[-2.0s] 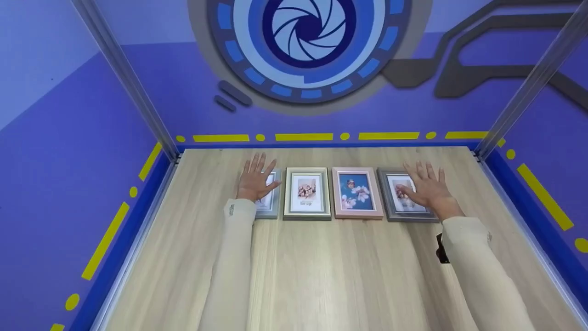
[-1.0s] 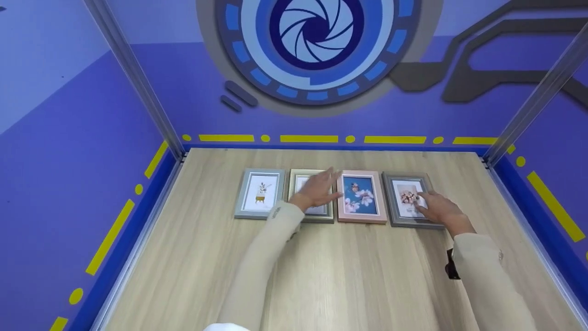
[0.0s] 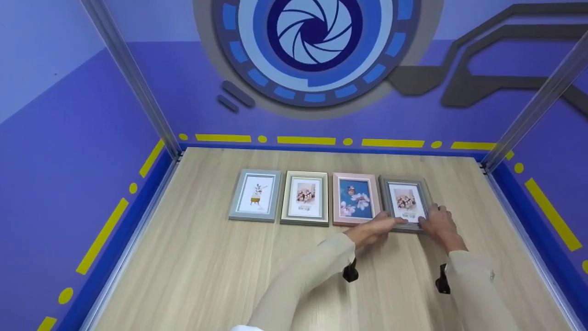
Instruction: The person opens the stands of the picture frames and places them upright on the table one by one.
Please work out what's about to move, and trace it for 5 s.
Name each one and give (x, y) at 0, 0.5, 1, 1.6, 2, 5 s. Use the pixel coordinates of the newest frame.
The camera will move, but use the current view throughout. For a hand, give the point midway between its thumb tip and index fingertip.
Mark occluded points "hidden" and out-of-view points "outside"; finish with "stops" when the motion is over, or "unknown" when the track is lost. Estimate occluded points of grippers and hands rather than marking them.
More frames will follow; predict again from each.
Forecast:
dark grey picture frame: (407, 203) (408, 204) (413, 207) (418, 193) (391, 186) (367, 191)
left hand: (403, 223) (404, 225) (402, 226) (396, 216) (377, 206) (362, 214)
right hand: (431, 217) (430, 222) (438, 221) (450, 204) (420, 197) unknown

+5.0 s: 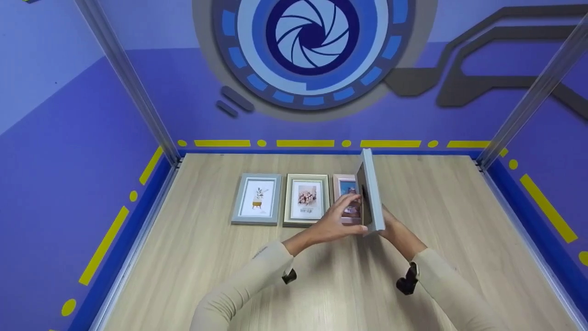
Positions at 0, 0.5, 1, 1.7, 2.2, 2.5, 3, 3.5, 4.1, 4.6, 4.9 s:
dark grey picture frame: (370, 191) (376, 194) (373, 189) (374, 188) (394, 188) (404, 187) (419, 191) (435, 193) stops
left hand: (365, 214) (351, 208) (346, 207) (369, 206) (377, 206) (384, 207) (397, 206) (409, 211) (413, 221) stops

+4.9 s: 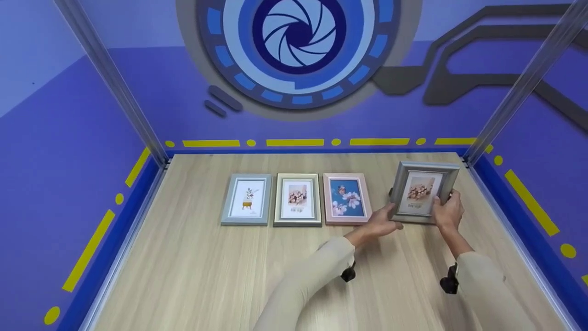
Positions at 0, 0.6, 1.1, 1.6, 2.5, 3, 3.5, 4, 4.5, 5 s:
left hand: (401, 218) (364, 210) (338, 211) (344, 218) (344, 210) (333, 208) (335, 215) (337, 219) stops
right hand: (447, 198) (436, 197) (373, 198) (363, 206) (370, 207) (373, 207) (373, 203) (368, 206) (362, 209) (352, 212)

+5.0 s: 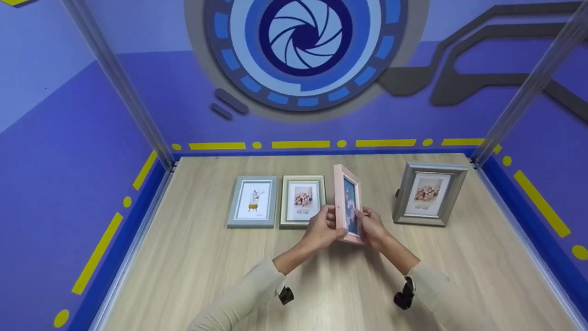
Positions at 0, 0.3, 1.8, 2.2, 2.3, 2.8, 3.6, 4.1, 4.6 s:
pink picture frame: (348, 204) (349, 205) (363, 206) (366, 208) (366, 209) (359, 208) (357, 197) (359, 189) (364, 184)
left hand: (346, 224) (350, 225) (341, 220) (338, 220) (340, 222) (348, 215) (335, 213) (336, 206) (340, 197)

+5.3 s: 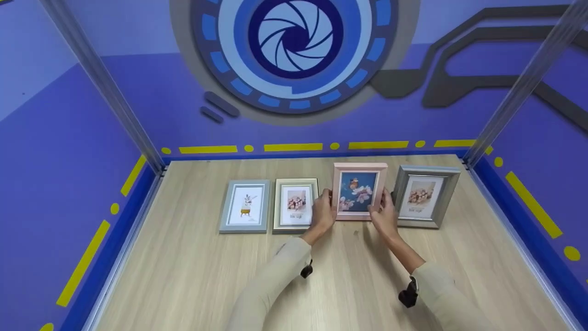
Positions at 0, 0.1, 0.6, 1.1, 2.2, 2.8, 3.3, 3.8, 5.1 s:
gold picture frame: (296, 205) (296, 205) (296, 205) (296, 205) (297, 205) (299, 207) (301, 205) (300, 210) (303, 221)
left hand: (338, 201) (337, 202) (338, 203) (336, 205) (284, 225) (287, 225) (281, 223) (280, 227) (293, 248)
right hand: (381, 199) (380, 200) (382, 202) (383, 209) (321, 227) (316, 228) (320, 224) stops

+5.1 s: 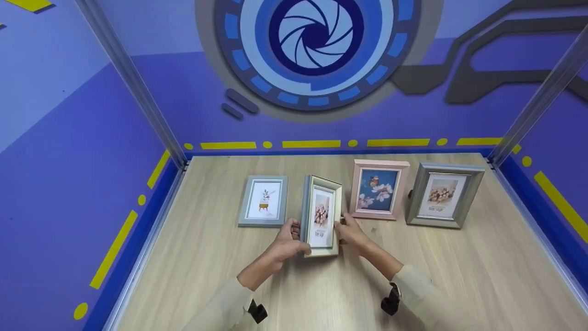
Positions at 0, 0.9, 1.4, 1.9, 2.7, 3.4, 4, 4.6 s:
gold picture frame: (321, 216) (330, 214) (334, 215) (337, 216) (335, 216) (322, 213) (318, 209) (317, 193)
left hand: (310, 243) (331, 235) (334, 236) (327, 235) (313, 231) (312, 227) (299, 226) (296, 207)
right hand: (338, 221) (329, 230) unknown

